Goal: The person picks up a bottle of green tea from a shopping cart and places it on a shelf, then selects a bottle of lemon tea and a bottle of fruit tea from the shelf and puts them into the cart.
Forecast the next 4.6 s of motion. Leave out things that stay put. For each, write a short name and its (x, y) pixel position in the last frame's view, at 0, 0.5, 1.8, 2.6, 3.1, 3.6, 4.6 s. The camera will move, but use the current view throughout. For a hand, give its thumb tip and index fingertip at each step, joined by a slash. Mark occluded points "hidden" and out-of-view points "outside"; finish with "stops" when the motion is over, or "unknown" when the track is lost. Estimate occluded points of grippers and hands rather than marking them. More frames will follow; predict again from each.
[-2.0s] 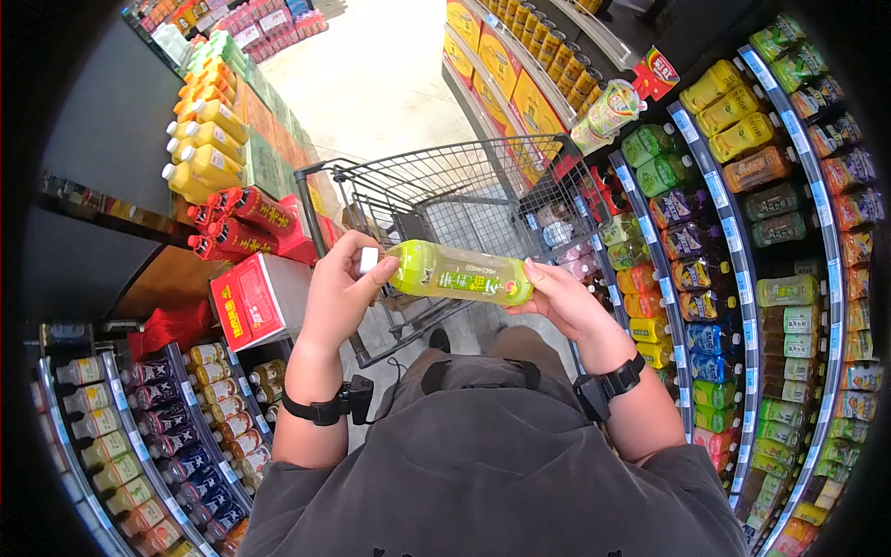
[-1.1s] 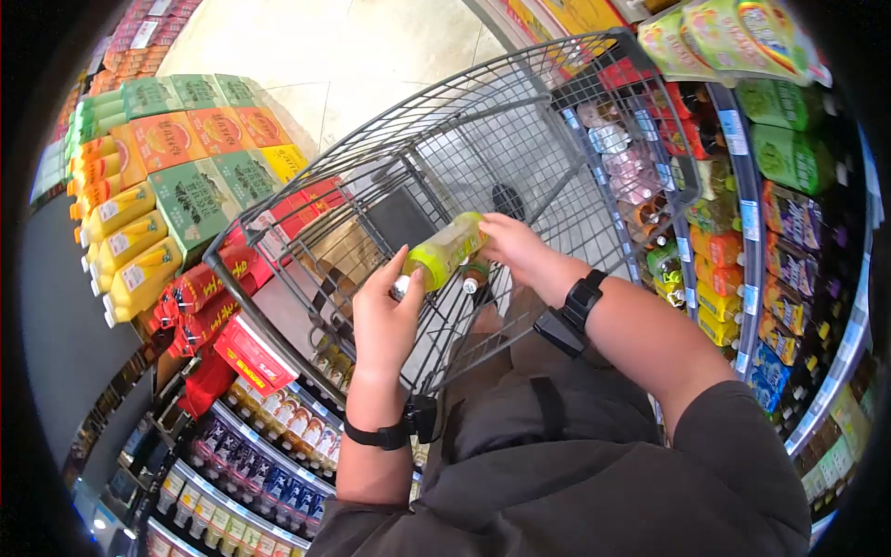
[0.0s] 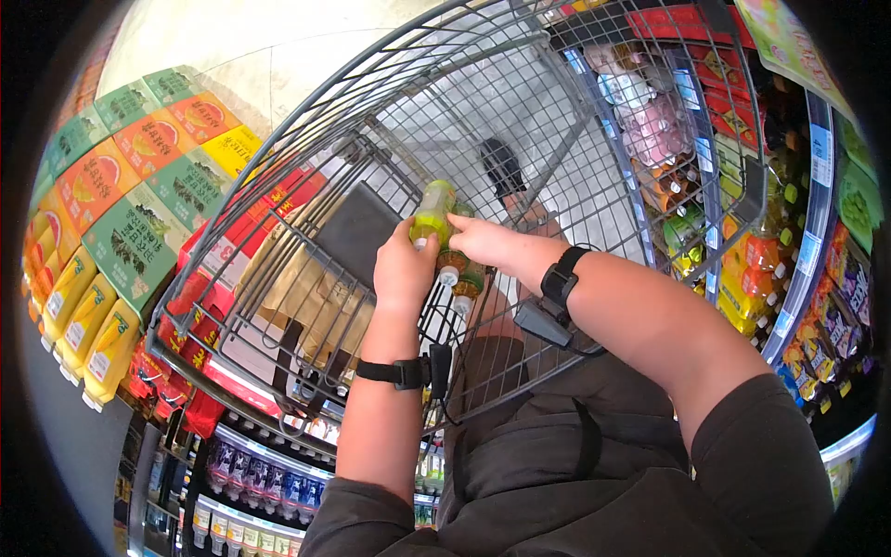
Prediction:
left hand: (433, 237)/(411, 221) (419, 254)/(399, 239) outside (747, 547)/(761, 541) (770, 543)/(784, 538) unknown
right hand: (448, 243)/(450, 216) (474, 245)/(467, 215) (693, 507)/(693, 498) (733, 503)/(738, 496) (753, 513)/(762, 507) unknown

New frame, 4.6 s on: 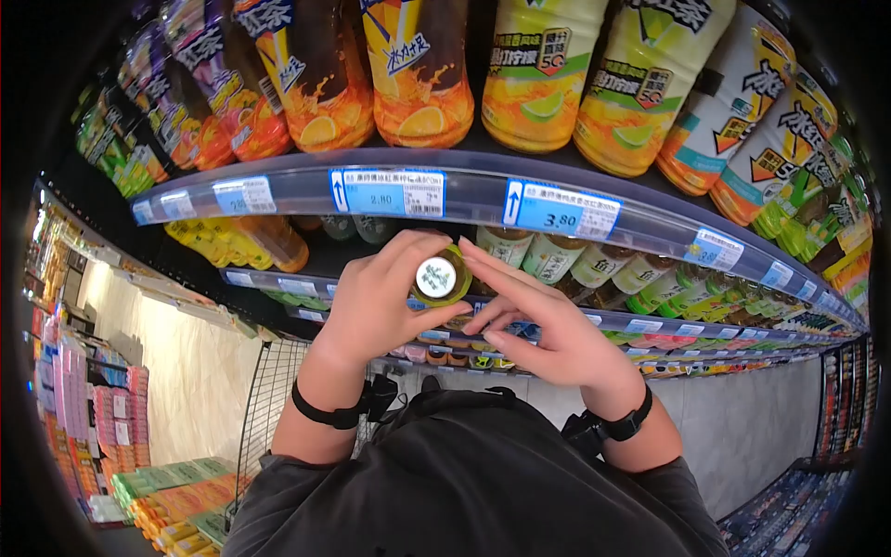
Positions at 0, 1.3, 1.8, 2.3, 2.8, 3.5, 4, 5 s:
lime-green tea bottle: (440, 276) (383, 502) outside outside (277, 545) (292, 476) (307, 466) (312, 465)
left hand: (464, 303)/(442, 239) (297, 527)/(317, 513) outside outside outside (269, 483)/(267, 481) (296, 467)/(293, 468) (349, 488)/(351, 494)
right hand: (498, 338)/(470, 258) (460, 500)/(434, 484) outside/(297, 554) outside (274, 527)/(283, 527) (299, 464)/(298, 458) (309, 464)/(311, 462) (368, 462)/(370, 465)

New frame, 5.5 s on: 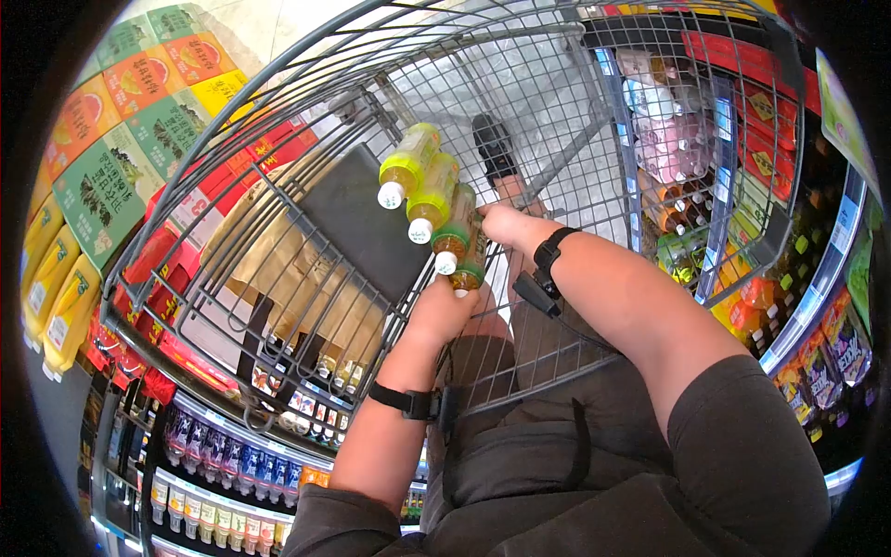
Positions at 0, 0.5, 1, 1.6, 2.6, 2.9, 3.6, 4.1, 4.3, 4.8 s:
dark green jasmine tea bottle: (469, 260) (465, 320) (363, 547) outside outside outside hidden hidden hidden hidden
left hand: (474, 292)/(451, 281) (451, 381)/(431, 357) (314, 548)/(320, 522) outside outside outside unknown
right hand: (487, 228)/(473, 218) (502, 270)/(493, 265) (443, 497)/(436, 446) outside outside outside unknown

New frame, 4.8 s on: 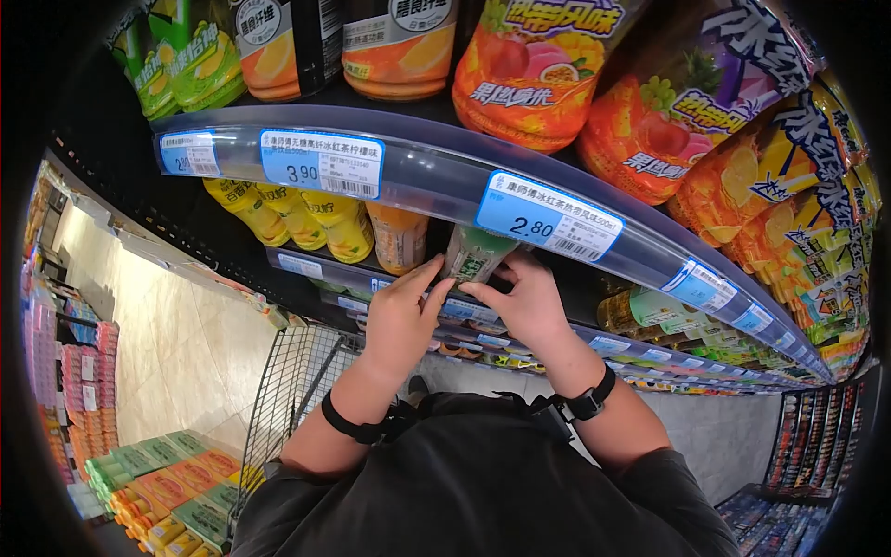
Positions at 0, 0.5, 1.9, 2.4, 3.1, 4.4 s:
left hand: (449, 287)/(440, 262) (438, 297)/(431, 271) outside outside outside (350, 471)/(349, 475)
right hand: (466, 290)/(478, 253) (459, 290)/(473, 252) (534, 441)/(543, 450) (402, 535)/(410, 535) (340, 525)/(357, 532) (348, 459)/(355, 468)

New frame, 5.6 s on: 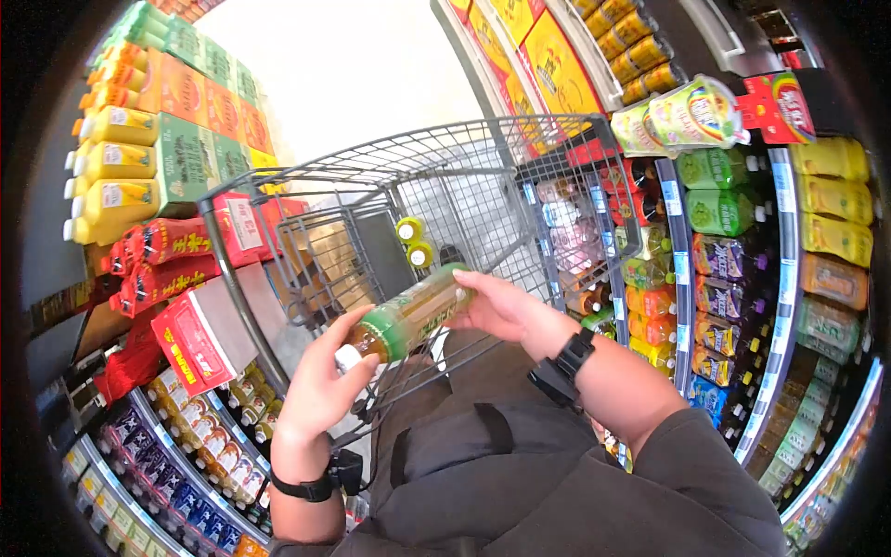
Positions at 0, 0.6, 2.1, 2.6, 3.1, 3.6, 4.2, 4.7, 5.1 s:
dark green jasmine tea bottle: (408, 316) outside (755, 498) (783, 458) (817, 409) (818, 382) (818, 365) (821, 358) (822, 358)
left hand: (374, 363)/(370, 316) outside/(322, 529) (735, 513)/(760, 485) (763, 472)/(778, 451) (807, 413)/(820, 398) (812, 383)/(821, 366) (800, 369)/(811, 354) stops
right hand: (456, 271)/(436, 278) outside/(401, 517) (724, 513)/(741, 484) (759, 472)/(774, 446) (799, 408)/(812, 395) (800, 380)/(807, 369) (805, 367)/(809, 357) (807, 356)/(808, 351) (807, 355)/(808, 352)

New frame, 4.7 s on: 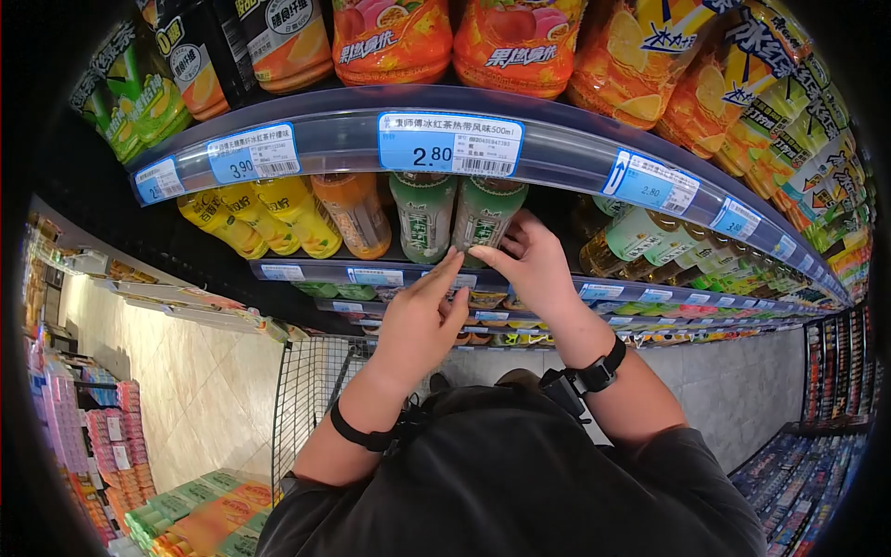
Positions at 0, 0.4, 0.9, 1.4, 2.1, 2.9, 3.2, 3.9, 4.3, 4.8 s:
left hand: (465, 297)/(459, 259) (465, 297)/(461, 260) (433, 367)/(434, 336) (412, 532)/(395, 518) outside outside outside outside (334, 512)/(332, 512) (357, 478)/(354, 485)
right hand: (474, 251)/(489, 219) (472, 253)/(491, 218) (544, 287)/(544, 255) (598, 367)/(597, 371) (544, 435)/(545, 436) outside outside (337, 507)/(347, 508) (353, 475)/(355, 477) (362, 461)/(374, 465)

